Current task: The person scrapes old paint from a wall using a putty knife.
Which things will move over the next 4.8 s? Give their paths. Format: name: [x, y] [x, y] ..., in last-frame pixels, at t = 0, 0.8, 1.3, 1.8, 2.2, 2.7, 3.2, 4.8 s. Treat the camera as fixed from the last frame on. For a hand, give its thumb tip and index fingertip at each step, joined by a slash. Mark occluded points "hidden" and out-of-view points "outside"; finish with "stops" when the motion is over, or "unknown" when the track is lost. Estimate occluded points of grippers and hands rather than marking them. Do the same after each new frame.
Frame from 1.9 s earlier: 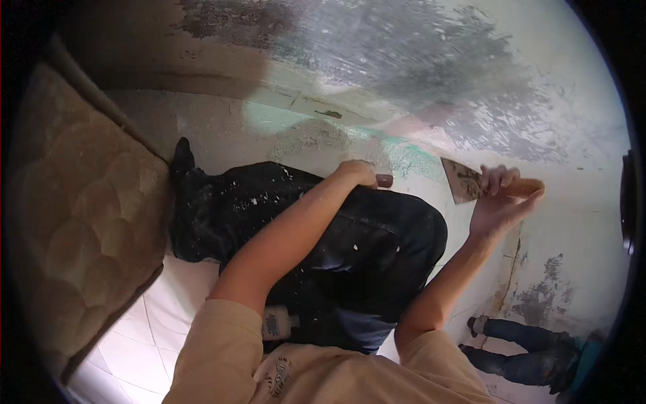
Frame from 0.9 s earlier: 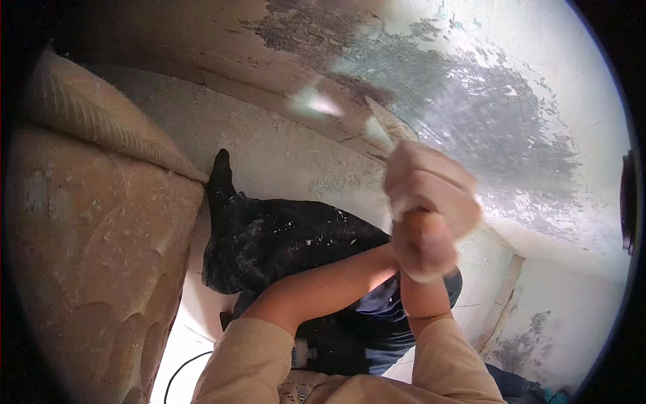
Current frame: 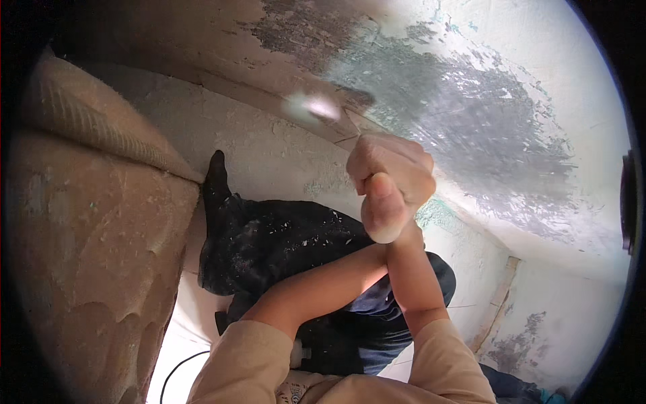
putty knife with wooden handle: [365, 144] [374, 150] [363, 148] [373, 160] [330, 148] [361, 154] [359, 155] [342, 147]
left hand: [427, 246]/[414, 237] [420, 235]/[409, 228] [423, 248]/[411, 241] [412, 241]/[402, 236] [411, 234]/[398, 231] [418, 249]/[406, 241] [422, 251]/[413, 237] [402, 234]/[399, 218]
right hand: [368, 193]/[372, 195] [348, 215]/[368, 206] [364, 204]/[374, 197] [338, 209]/[357, 194] [337, 218]/[360, 210] [331, 200]/[350, 188] [321, 189]/[344, 184] [327, 172]/[345, 186]

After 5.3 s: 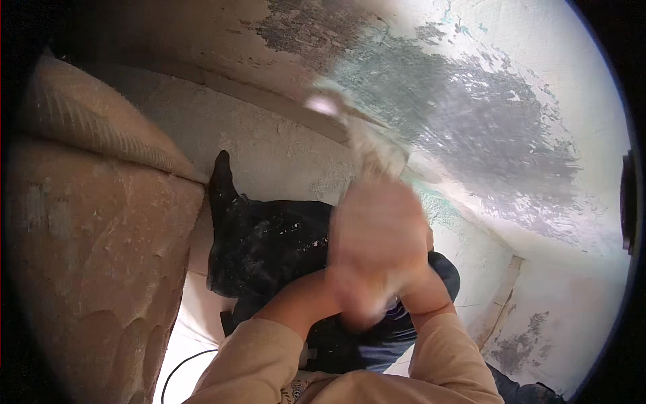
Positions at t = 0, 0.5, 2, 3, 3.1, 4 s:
putty knife with wooden handle: [380, 167] [327, 144] [323, 134] [446, 193] [455, 194] [407, 192]
left hand: [425, 249]/[412, 235] [414, 246]/[401, 230] [421, 248]/[413, 231] [357, 194]/[344, 177] [375, 201]/[363, 186] [371, 202]/[365, 190]
right hand: [322, 283]/[355, 271] [269, 212]/[297, 203] [286, 178]/[317, 182] [441, 193]/[433, 201] [451, 195]/[438, 202] [390, 216]/[397, 198]

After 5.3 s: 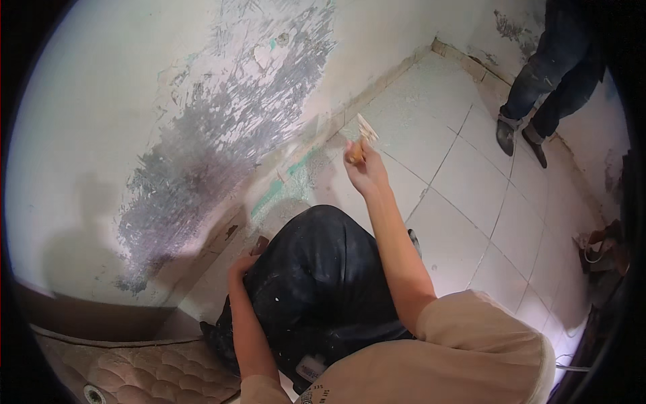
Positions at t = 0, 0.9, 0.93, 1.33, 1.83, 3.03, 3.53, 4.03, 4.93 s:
putty knife with wooden handle: [362, 138] [302, 119] [302, 117] [300, 117] [296, 117] [291, 119] [299, 116] [299, 119] [313, 112]
small brown sanding block: [259, 246] [259, 248] [258, 248] [258, 248] [254, 249] [255, 249] [260, 243] [260, 245] [269, 237]
right hand: [366, 139]/[358, 138] [302, 129]/[292, 135] [302, 126]/[292, 133] [300, 124]/[290, 137] [304, 123]/[295, 137] [304, 121]/[295, 136] [307, 116]/[301, 131] [310, 120]/[304, 136] [313, 117]/[307, 133]

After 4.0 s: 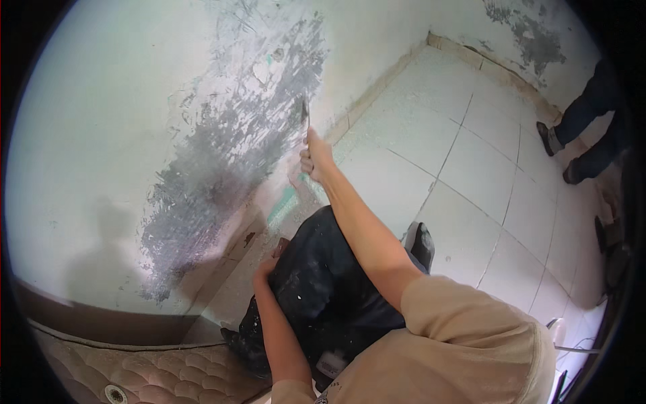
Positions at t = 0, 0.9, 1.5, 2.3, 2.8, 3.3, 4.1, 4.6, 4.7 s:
putty knife with wooden handle: [308, 124] [320, 117] [317, 119] [312, 123] [312, 125] [308, 114] [313, 123] stops
small brown sanding block: [281, 247] [289, 240] [288, 241] [279, 234] [277, 229] [274, 232] [278, 230] stops
left hand: [294, 248]/[287, 242] [294, 247]/[287, 239] [294, 250]/[287, 240] [290, 239]/[286, 232] [289, 230]/[284, 228] [289, 231]/[283, 229] [290, 233]/[285, 229] [291, 233]/[285, 236] [291, 232]/[285, 238]

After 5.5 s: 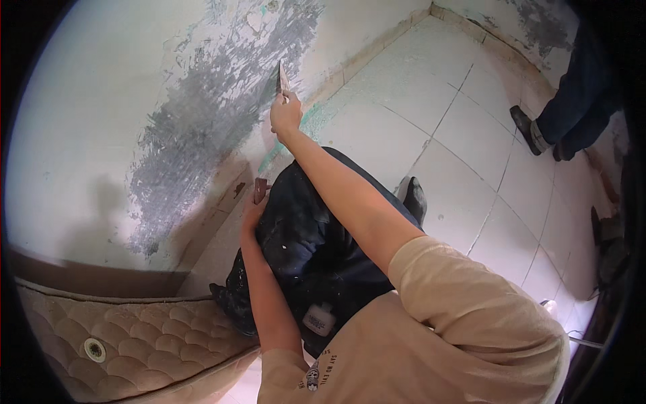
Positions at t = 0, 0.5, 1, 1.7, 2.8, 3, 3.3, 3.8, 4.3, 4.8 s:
right hand: [282, 94]/[285, 92] [279, 94]/[282, 91] [295, 97]/[295, 96] [284, 90]/[286, 88] [290, 90]/[289, 89] [289, 92]/[288, 92] [289, 95]/[288, 94] [288, 92]/[288, 91] [281, 95]/[283, 94] [287, 96]/[288, 94]

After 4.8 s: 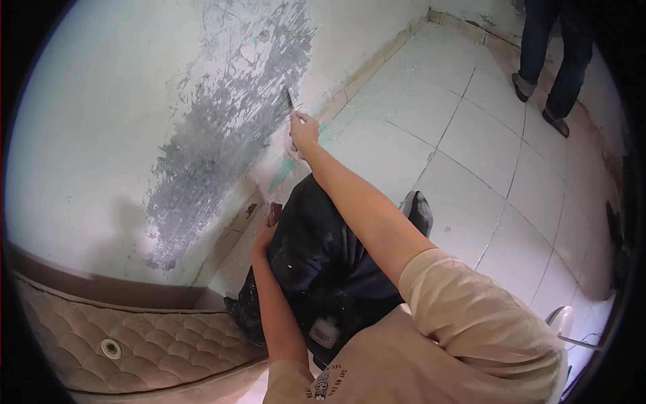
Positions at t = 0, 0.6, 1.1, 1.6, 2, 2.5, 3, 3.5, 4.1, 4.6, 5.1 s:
putty knife with wooden handle: [294, 111] [287, 112] [298, 106] [296, 109] [283, 108] [304, 105] [296, 102] [294, 108] [292, 108] [284, 111] [315, 111]
left hand: [282, 220]/[275, 213] [281, 217]/[274, 211] [282, 216]/[276, 212] [281, 217]/[276, 210] [277, 223]/[273, 216] [287, 218]/[283, 211] [285, 217]/[280, 209] [285, 218]/[276, 211] [289, 218]/[283, 206] stops
right hand: [289, 117]/[290, 115] [289, 116]/[290, 116] [295, 115]/[294, 115] [295, 113]/[296, 112] [282, 114]/[287, 109] [294, 112]/[300, 106] [294, 108]/[297, 105] [288, 114]/[291, 112] [291, 115]/[297, 111] [290, 111]/[292, 110] [314, 112]/[313, 116]

